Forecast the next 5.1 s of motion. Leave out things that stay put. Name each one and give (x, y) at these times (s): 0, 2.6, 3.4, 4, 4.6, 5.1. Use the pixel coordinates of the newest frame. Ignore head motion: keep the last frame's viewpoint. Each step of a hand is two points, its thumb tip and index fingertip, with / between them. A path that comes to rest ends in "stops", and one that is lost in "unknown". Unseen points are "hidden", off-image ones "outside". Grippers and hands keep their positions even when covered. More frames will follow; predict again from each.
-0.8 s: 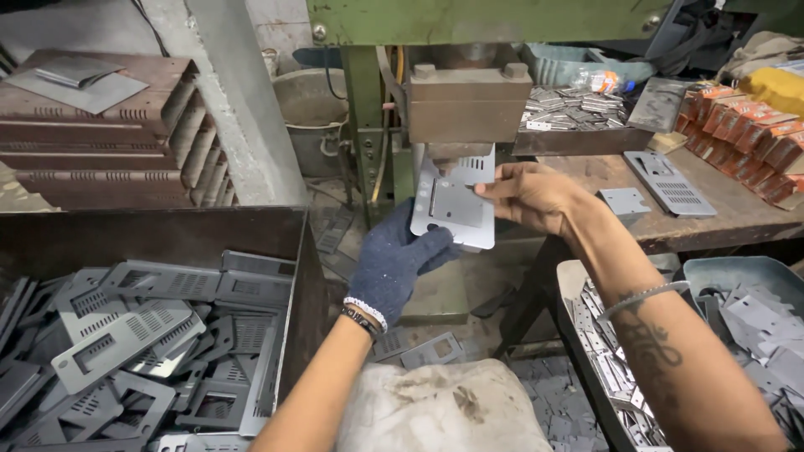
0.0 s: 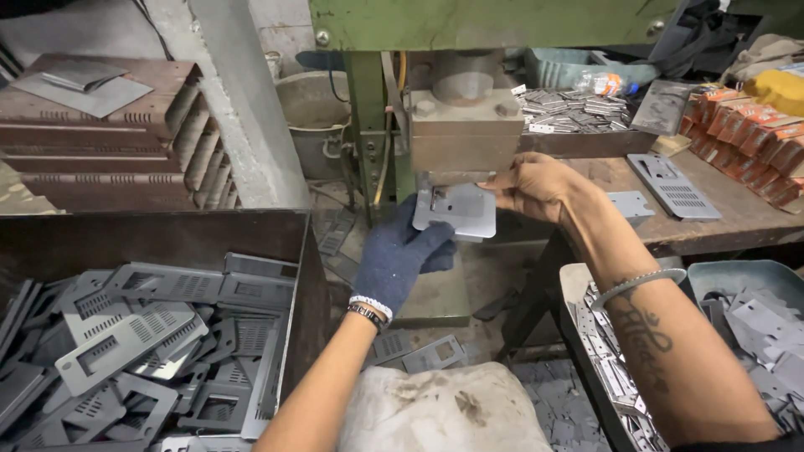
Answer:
gray vented metal panel with square cutout: hidden (215, 258) (397, 285) (317, 241) (346, 263) (408, 284)
small steel hinge: hidden hidden hidden hidden (627, 351) (512, 300)
left hand: (444, 228)/(439, 200) (226, 303)/(216, 280) (364, 279)/(356, 272) (314, 267)/(315, 252) (356, 296)/(353, 274) (413, 322)/(406, 293)

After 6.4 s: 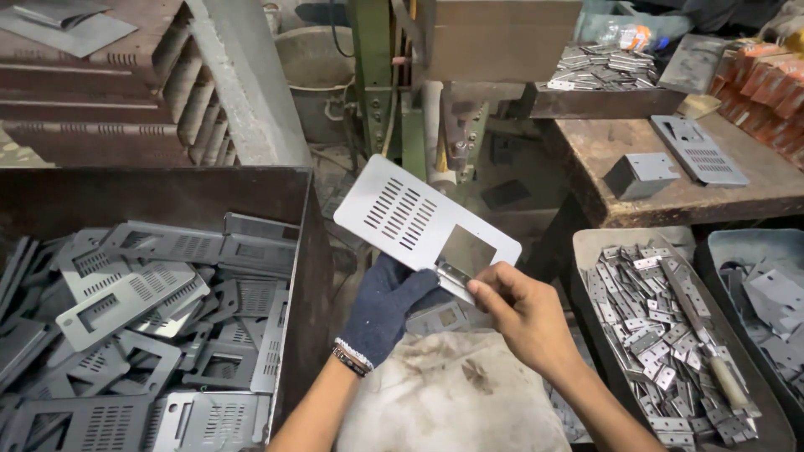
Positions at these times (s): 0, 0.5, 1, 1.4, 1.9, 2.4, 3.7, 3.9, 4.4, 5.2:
gray vented metal panel with square cutout: (427, 231) (424, 229) (425, 230) (428, 211) (429, 209) (425, 201) (416, 125) stops
small steel hinge: (455, 279) (456, 258) (462, 256) (470, 236) (472, 231) (470, 223) (459, 134) stops
left hand: (427, 276)/(429, 251) (426, 269)/(424, 244) (429, 249)/(428, 237) (427, 242)/(428, 232) (424, 240)/(432, 236) (423, 233)/(428, 226) (416, 138)/(416, 138) (416, 143)/(416, 143) stops
right hand: (472, 290)/(478, 296) (483, 276)/(483, 269) (501, 264)/(493, 252) (516, 245)/(509, 240) (521, 236)/(513, 230) (519, 226)/(510, 220) (505, 133)/(503, 137) stops

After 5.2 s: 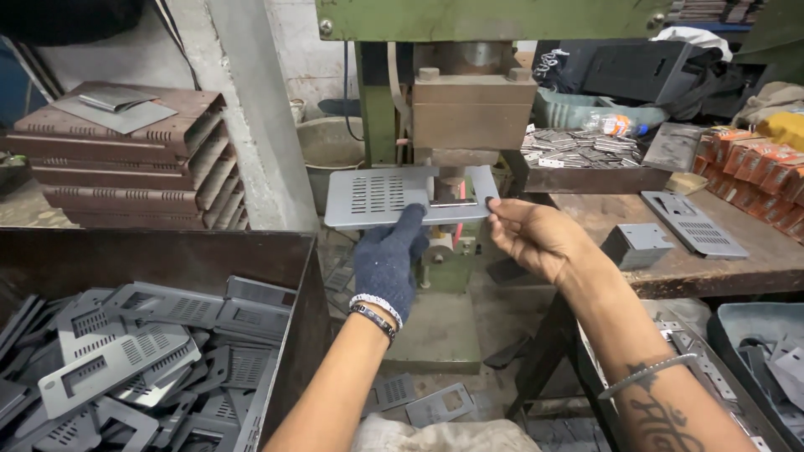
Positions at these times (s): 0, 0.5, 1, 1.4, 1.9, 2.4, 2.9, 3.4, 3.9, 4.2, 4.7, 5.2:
gray vented metal panel with square cutout: (411, 196) (411, 198) (412, 197) (411, 198) (410, 196) (410, 195) (411, 200) (425, 199) (428, 200) (403, 194) (398, 197) (399, 201)
small steel hinge: (454, 205) (452, 206) (453, 203) (452, 203) (451, 202) (450, 202) (452, 205) (468, 203) (471, 204) (440, 202) (432, 204) (429, 209)
left hand: (414, 211)/(413, 212) (412, 210)/(413, 211) (413, 210)/(418, 213) (411, 210)/(415, 209) (411, 209)/(413, 211) (411, 209)/(412, 210) (391, 210)/(394, 212) (387, 210)/(390, 211) (400, 209)/(400, 210) (373, 207)/(373, 207) (363, 210)/(365, 212) (370, 211)/(375, 210)
right hand: (497, 204)/(496, 207) (497, 204)/(493, 207) (498, 200)/(494, 205) (497, 200)/(493, 204) (497, 200)/(494, 205) (495, 204)/(492, 206) (497, 205)/(493, 209) (512, 204)/(511, 209) (521, 205)/(516, 210) (491, 205)/(492, 210) (486, 208)/(482, 211) (510, 235)/(503, 242)

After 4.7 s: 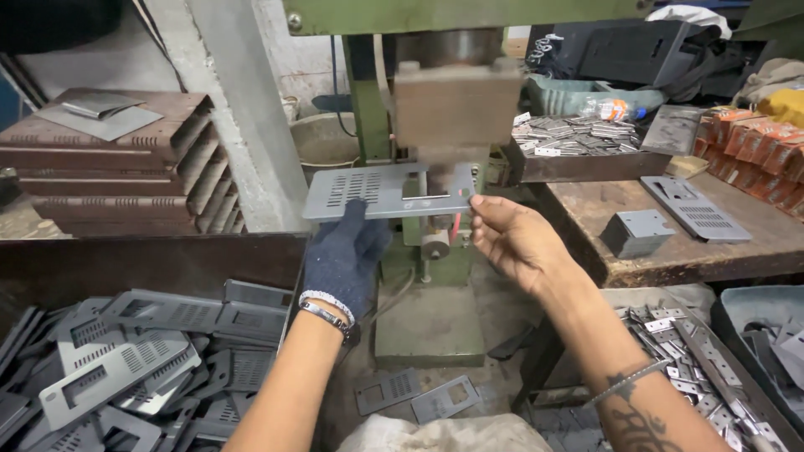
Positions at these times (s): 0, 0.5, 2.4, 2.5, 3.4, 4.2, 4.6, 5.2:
gray vented metal panel with square cutout: (391, 192) (391, 196) hidden hidden (472, 316) (459, 302) (463, 300) (466, 297)
small steel hinge: (426, 197) (423, 203) hidden hidden (437, 329) (421, 314) (423, 315) (427, 314)
small square gray metal plate: hidden hidden (542, 258) (499, 308) (463, 345) (447, 330) (449, 329) (453, 333)
right hand: (481, 199)/(478, 203) (508, 226)/(501, 233) (551, 289)/(581, 236) (512, 337)/(539, 270) (493, 323)/(491, 308) (470, 322)/(478, 293) (473, 320)/(479, 293) (478, 317)/(484, 290)

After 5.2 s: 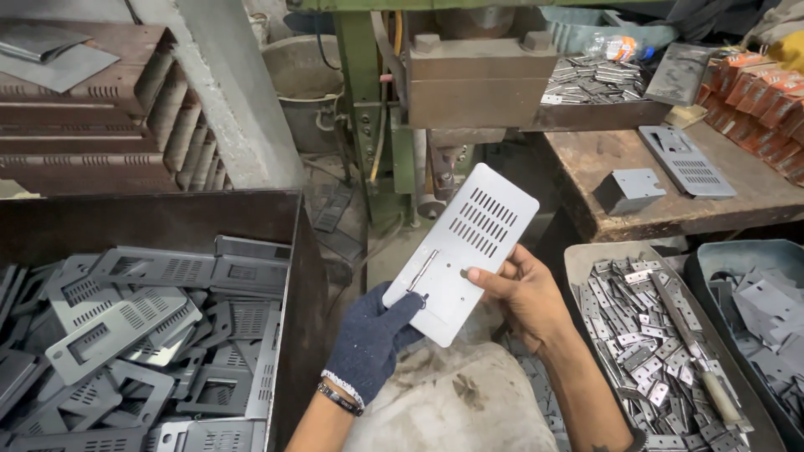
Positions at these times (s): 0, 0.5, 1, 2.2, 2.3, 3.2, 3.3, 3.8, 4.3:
gray vented metal panel with square cutout: (461, 254) (461, 256) (459, 252) (479, 189) (462, 180) (455, 179) (456, 180) (457, 180) (459, 169)
small steel hinge: (423, 270) (423, 271) (421, 268) (444, 190) (431, 184) (429, 183) (431, 183) (430, 181) (433, 169)
small square gray metal plate: (448, 288) (448, 290) (446, 286) (475, 201) (462, 193) (458, 187) (460, 188) (461, 183) (464, 172)
left hand: (414, 298)/(422, 291) (413, 299)/(423, 296) (410, 296)/(421, 288) (442, 219)/(447, 210) (434, 209)/(437, 202) (444, 216)/(430, 187) (443, 219)/(419, 181) (448, 209)/(436, 182) (447, 203)/(433, 173)
right hand: (473, 273)/(478, 245) (471, 274)/(477, 245) (469, 271)/(476, 243) (502, 184)/(501, 164) (488, 171)/(485, 157) (484, 160)/(475, 146) (484, 158)/(476, 144) (492, 148)/(484, 138) (498, 142)/(493, 137)

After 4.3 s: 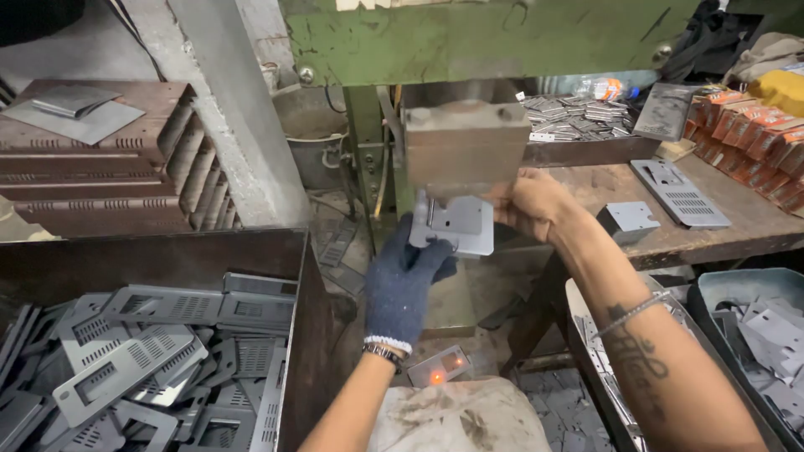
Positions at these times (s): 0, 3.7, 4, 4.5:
gray vented metal panel with square cutout: hidden (231, 321) (355, 320) (414, 351)
left hand: (442, 247)/(429, 218) (217, 305)/(251, 297) (348, 282)/(387, 305) (408, 305)/(445, 331)

